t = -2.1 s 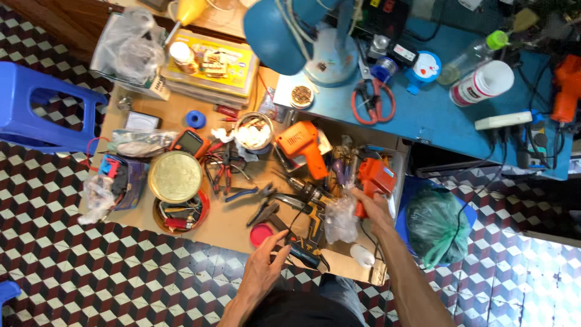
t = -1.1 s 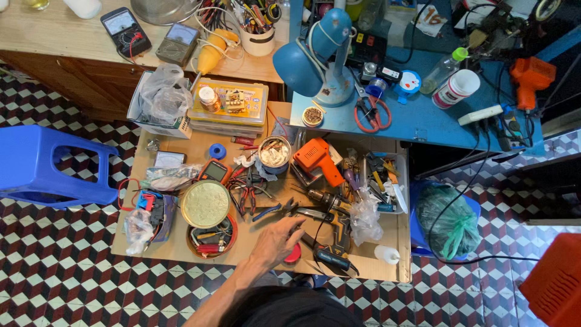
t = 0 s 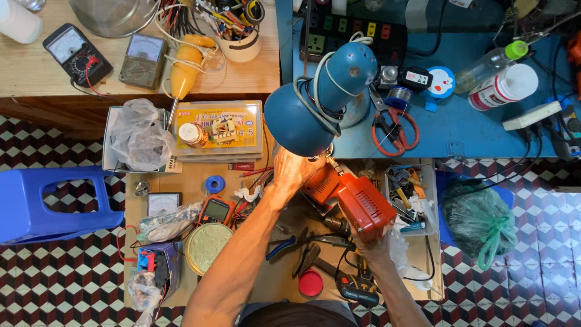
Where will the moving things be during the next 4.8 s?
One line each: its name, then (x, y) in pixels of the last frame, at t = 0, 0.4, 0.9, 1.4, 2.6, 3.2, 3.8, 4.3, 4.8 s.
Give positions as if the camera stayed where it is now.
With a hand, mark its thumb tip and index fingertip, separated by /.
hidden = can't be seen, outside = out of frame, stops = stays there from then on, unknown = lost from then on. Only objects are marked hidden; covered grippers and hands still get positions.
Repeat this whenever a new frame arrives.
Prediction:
red-orange soldering gun with label: (365, 206) (359, 209) (364, 210) (364, 206) (365, 203) (365, 200) (369, 199) (367, 198) (424, 227)
small round flux tin: (325, 152) hidden hidden hidden (308, 158) (310, 157) (313, 155) stops
left hand: (326, 157)/(317, 141) (316, 161)/(313, 141) (317, 164)/(313, 149) (317, 164)/(310, 142) (318, 164)/(306, 140) (318, 164)/(307, 141) (319, 169)/(304, 137) (294, 185)/(274, 159) (357, 172)/(353, 157)
right hand: (351, 225)/(355, 211) (347, 223)/(350, 212) (345, 214)/(353, 204) (345, 213)/(356, 202) (337, 209)/(344, 205) (337, 205)/(346, 197) (341, 203)/(343, 202) (338, 204)/(343, 198) (389, 214)/(391, 211)

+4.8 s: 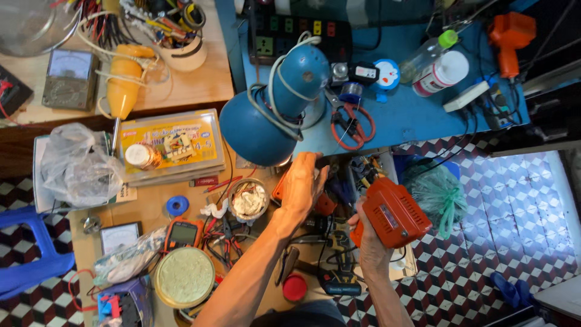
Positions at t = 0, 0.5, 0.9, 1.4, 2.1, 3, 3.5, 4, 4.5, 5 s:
red-orange soldering gun with label: (393, 213) (398, 218) (402, 226) (424, 235) (382, 251) (348, 208) (328, 191) (331, 187) (320, 191) (336, 207)
blue spool of solder wire: (351, 92) (351, 92) (341, 131) (327, 183) (218, 151) (254, 202) stops
left hand: (324, 170)/(318, 156) (353, 118)/(354, 102) (349, 100)/(354, 88) (328, 195)/(314, 187) (209, 145)/(206, 146) (255, 148)/(258, 142) (253, 154)/(253, 150) (258, 152)/(258, 149) (257, 156)/(254, 158) (224, 163)/(229, 166)
right hand: (360, 207)/(361, 203) (367, 214)/(365, 208) (370, 219)/(369, 212) (388, 225)/(398, 214) (348, 250)/(357, 236) (320, 213)/(321, 210) (302, 203)/(302, 202) (303, 200)/(305, 199) (293, 203)/(296, 197) (306, 216)/(307, 221)

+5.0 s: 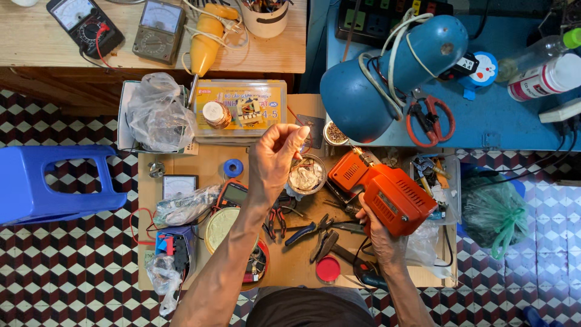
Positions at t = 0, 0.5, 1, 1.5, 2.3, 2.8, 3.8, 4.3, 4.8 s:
red-orange soldering gun with label: (398, 200) (392, 195) (387, 176) (381, 180) (388, 182) (385, 181) stops
left hand: (303, 132)/(304, 136) (328, 137)/(328, 135) (326, 135)/(324, 133) (329, 139)/(326, 138) (330, 138)/(328, 138) (330, 139)/(328, 138) (330, 140)/(327, 138) (331, 139)/(328, 138) (308, 141)/(305, 137)
right hand: (363, 202)/(362, 207) (361, 196)/(361, 198) (357, 180)/(357, 180) (356, 187)/(363, 179) (356, 184)/(358, 186) stops

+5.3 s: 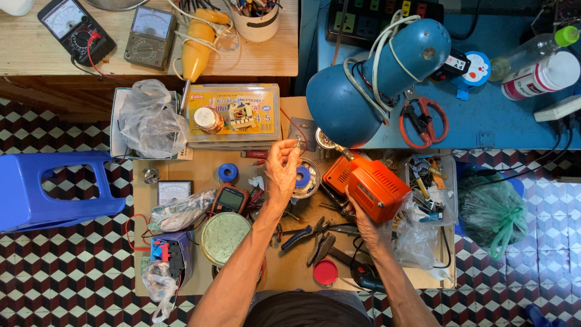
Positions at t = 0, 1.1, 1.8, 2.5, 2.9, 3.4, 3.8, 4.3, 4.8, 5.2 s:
red-orange soldering gun with label: (378, 190) (373, 190) (385, 212) (391, 175) (391, 176) (399, 182) (409, 203) (392, 238) outside outside
left hand: (296, 151)/(294, 145) (293, 154)/(290, 146) (287, 166)/(277, 152) (281, 198)/(274, 184) (283, 197)/(276, 183) (283, 199)/(276, 185) (287, 209)/(281, 194) (291, 227)/(288, 210) (306, 236)/(303, 218) (309, 240)/(305, 225)
right hand: (349, 196)/(359, 186) (345, 196)/(355, 186) (368, 225)/(370, 216) (362, 178)/(359, 180) (361, 179)/(357, 181) (368, 183)/(361, 180) (372, 204)/(374, 192) (381, 252)/(380, 240) outside outside

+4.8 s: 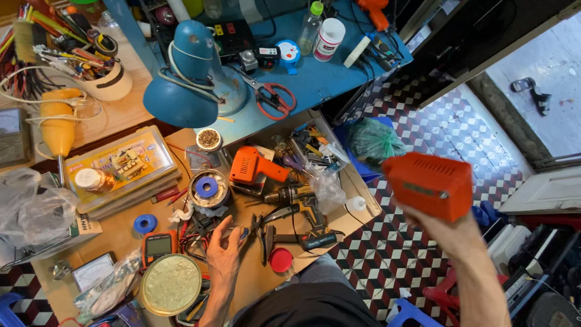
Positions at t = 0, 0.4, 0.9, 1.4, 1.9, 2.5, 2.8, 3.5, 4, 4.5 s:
red-orange soldering gun with label: (430, 186) (487, 92) (401, 74) (324, 93) (314, 80) stops
left hand: (237, 231)/(230, 220) (246, 236)/(239, 228) (255, 238)/(242, 233) (256, 240)/(243, 237) (260, 241)/(248, 241) (269, 247)/(259, 241) (268, 253)/(260, 247) (249, 242)/(260, 257) (222, 260)/(218, 259) (233, 243)/(228, 240)
right hand: (399, 203)/(405, 204) (479, 102)/(495, 104) (415, 81)/(422, 67) (328, 105)/(338, 98) (315, 91)/(325, 85) (308, 97)/(323, 86) (337, 103)/(344, 89) (310, 213)/(308, 217) (268, 179)/(273, 151) (269, 190)/(274, 175)

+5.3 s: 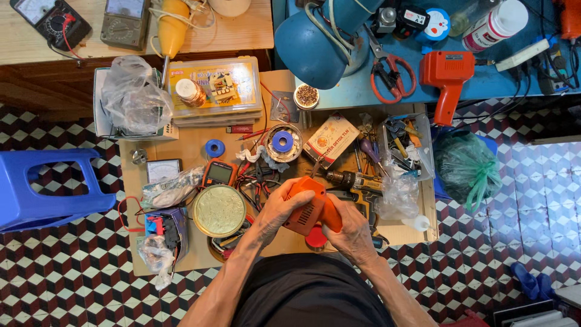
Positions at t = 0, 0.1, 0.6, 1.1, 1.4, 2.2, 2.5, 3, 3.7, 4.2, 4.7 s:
bright orange soldering gun: (310, 207) (308, 208) (299, 221) (313, 210) (336, 206) (342, 209) (342, 204) (355, 198) (333, 206) (332, 209) (340, 217)
blue spool of solder wire: (282, 142) (282, 142) (282, 142) (282, 142) (282, 142) (286, 140) (341, 121) (354, 88) stops
left hand: (311, 192)/(312, 181) (310, 195)/(310, 184) (282, 206)/(282, 198) (239, 194)/(230, 183) (249, 197)/(233, 181) (291, 147)/(281, 127) (340, 136)/(342, 118) (329, 161)/(323, 145) (211, 212)/(196, 212) (197, 222)/(193, 220) (268, 120)/(269, 114)
right hand: (323, 224)/(328, 194) (322, 226)/(326, 194) (316, 235)/(316, 205) (326, 231)/(335, 198) (340, 230)/(360, 202) (345, 233)/(365, 208) (345, 230)/(366, 206) (357, 225)/(378, 202) (335, 232)/(355, 206) (337, 234)/(354, 208) (344, 242)/(365, 221)

